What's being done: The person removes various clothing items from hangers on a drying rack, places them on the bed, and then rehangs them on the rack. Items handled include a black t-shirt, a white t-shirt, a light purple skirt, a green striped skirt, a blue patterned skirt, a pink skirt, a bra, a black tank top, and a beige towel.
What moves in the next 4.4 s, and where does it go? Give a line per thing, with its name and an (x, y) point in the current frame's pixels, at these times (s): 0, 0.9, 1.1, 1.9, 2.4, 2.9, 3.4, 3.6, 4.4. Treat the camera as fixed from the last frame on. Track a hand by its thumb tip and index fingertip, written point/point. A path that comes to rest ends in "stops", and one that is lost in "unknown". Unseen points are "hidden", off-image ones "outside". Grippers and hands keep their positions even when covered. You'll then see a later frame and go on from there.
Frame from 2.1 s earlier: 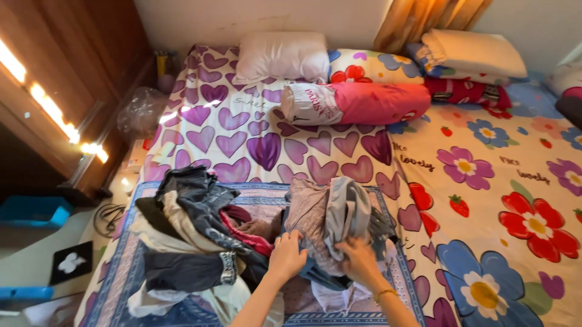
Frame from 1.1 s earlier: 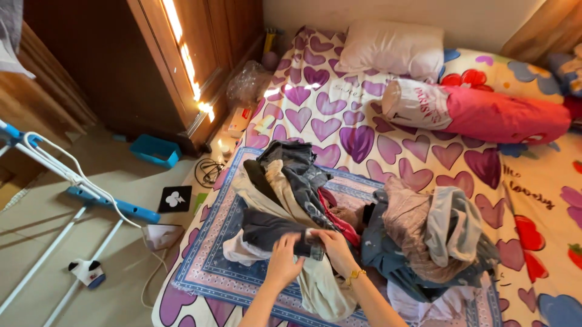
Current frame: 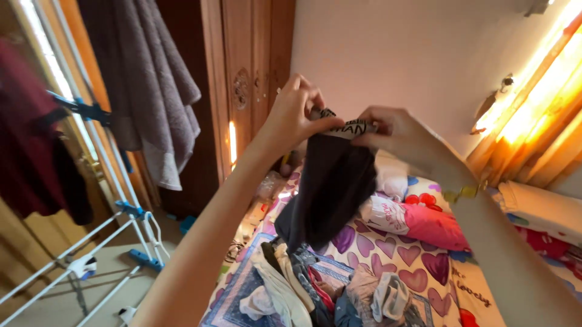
black boxer briefs with lettered waistband: (335, 182) (232, 188) (260, 194) (96, 161) outside hidden hidden hidden hidden
left hand: (341, 126)/(321, 114) (223, 128)/(235, 120) (174, 213)/(168, 218) outside unknown
right hand: (354, 144)/(355, 131) (249, 75)/(245, 66) (318, 45)/(315, 36) unknown

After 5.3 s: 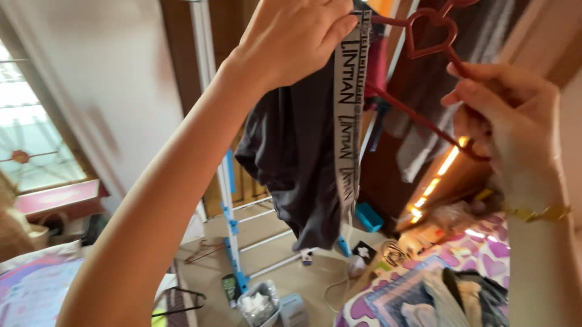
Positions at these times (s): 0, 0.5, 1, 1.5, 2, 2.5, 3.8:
black boxer briefs with lettered waistband: (305, 136) (401, 144) (390, 161) (421, 163) (432, 164) (431, 150) (189, 121)
red plastic hanger with heart: (423, 77) outside (468, 66) (463, 101) (477, 98) (470, 80) (115, 23)
left hand: (354, 13)/(334, 26) (431, 18)/(414, 31) (367, 41)/(351, 52) (378, 75)/(364, 77) (389, 88)/(374, 94) (383, 72)/(367, 83) outside/(96, 0)
right hand: (457, 83)/(452, 70) (462, 152)/(437, 140) (473, 205)/(458, 208) (512, 171)/(511, 170) (501, 113)/(502, 87) (500, 89)/(527, 100) (231, 38)/(244, 38)

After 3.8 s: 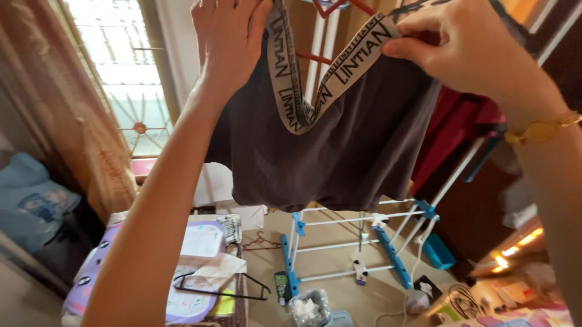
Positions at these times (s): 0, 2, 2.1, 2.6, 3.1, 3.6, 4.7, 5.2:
black boxer briefs with lettered waistband: (323, 127) hidden (228, 29) (229, 3) hidden hidden hidden hidden
left hand: (260, 1)/(262, 4) (192, 77)/(176, 52) (204, 76)/(188, 50) (277, 58)/(260, 21) outside/(577, 57) outside outside outside

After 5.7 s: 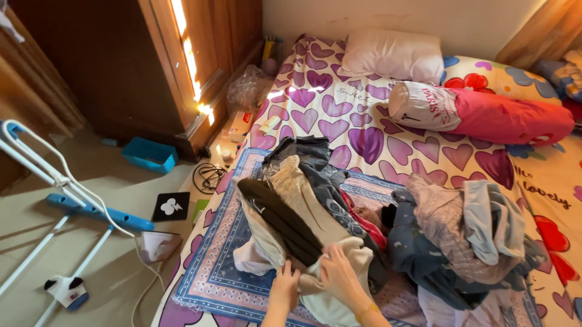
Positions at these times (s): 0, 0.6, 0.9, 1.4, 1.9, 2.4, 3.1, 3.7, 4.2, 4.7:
beige underwear: (305, 200) (299, 201) (303, 199) (426, 167) hidden hidden hidden hidden hidden hidden
cream white garment: (323, 282) (312, 283) (326, 283) (377, 278) stops
left hand: (294, 293)/(298, 272) (290, 286)/(313, 254) (295, 291)/(310, 262) (325, 243)/(331, 253) unknown
right hand: (325, 267)/(322, 265) (334, 238)/(337, 230) (340, 216)/(335, 214) (445, 119)/(440, 112) outside unknown

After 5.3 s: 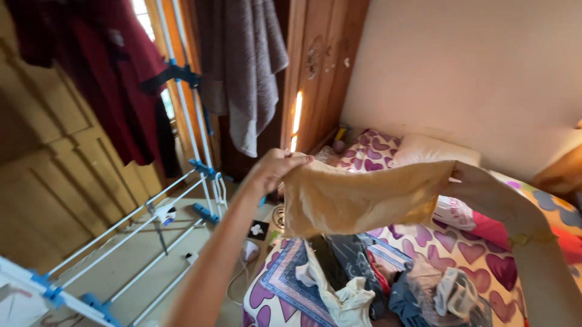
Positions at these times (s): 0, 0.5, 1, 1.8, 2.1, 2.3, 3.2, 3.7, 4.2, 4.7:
beige underwear: (359, 198) (240, 215) (121, 195) (78, 170) (86, 175) (92, 180) (90, 201) (83, 201) (112, 228) (125, 237)
left hand: (312, 161)/(307, 162) (166, 164)/(159, 164) (48, 165)/(39, 153) (9, 174)/outside (12, 174)/outside (11, 176)/outside (18, 215)/(15, 209) (5, 210)/outside (57, 243)/(49, 243) (72, 259)/(70, 256)
right hand: (437, 186)/(432, 179) (297, 147)/(296, 150) (157, 134)/(155, 128) (124, 127)/(125, 125) (126, 130)/(126, 129) (127, 132)/(127, 130) (131, 160)/(132, 159) (122, 153)/(124, 151) (143, 190)/(144, 187) (141, 198)/(141, 197)

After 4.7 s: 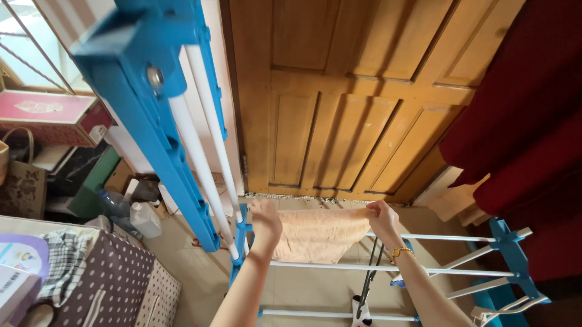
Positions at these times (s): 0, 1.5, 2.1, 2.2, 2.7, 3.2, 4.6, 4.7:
beige underwear: (316, 234) (296, 238) (296, 238) (296, 238) hidden hidden hidden hidden
left hand: (266, 211)/(266, 206) (401, 261)/(399, 226) outside outside outside outside outside outside
right hand: (368, 212)/(368, 208) (422, 289)/(432, 264) outside outside outside outside outside outside

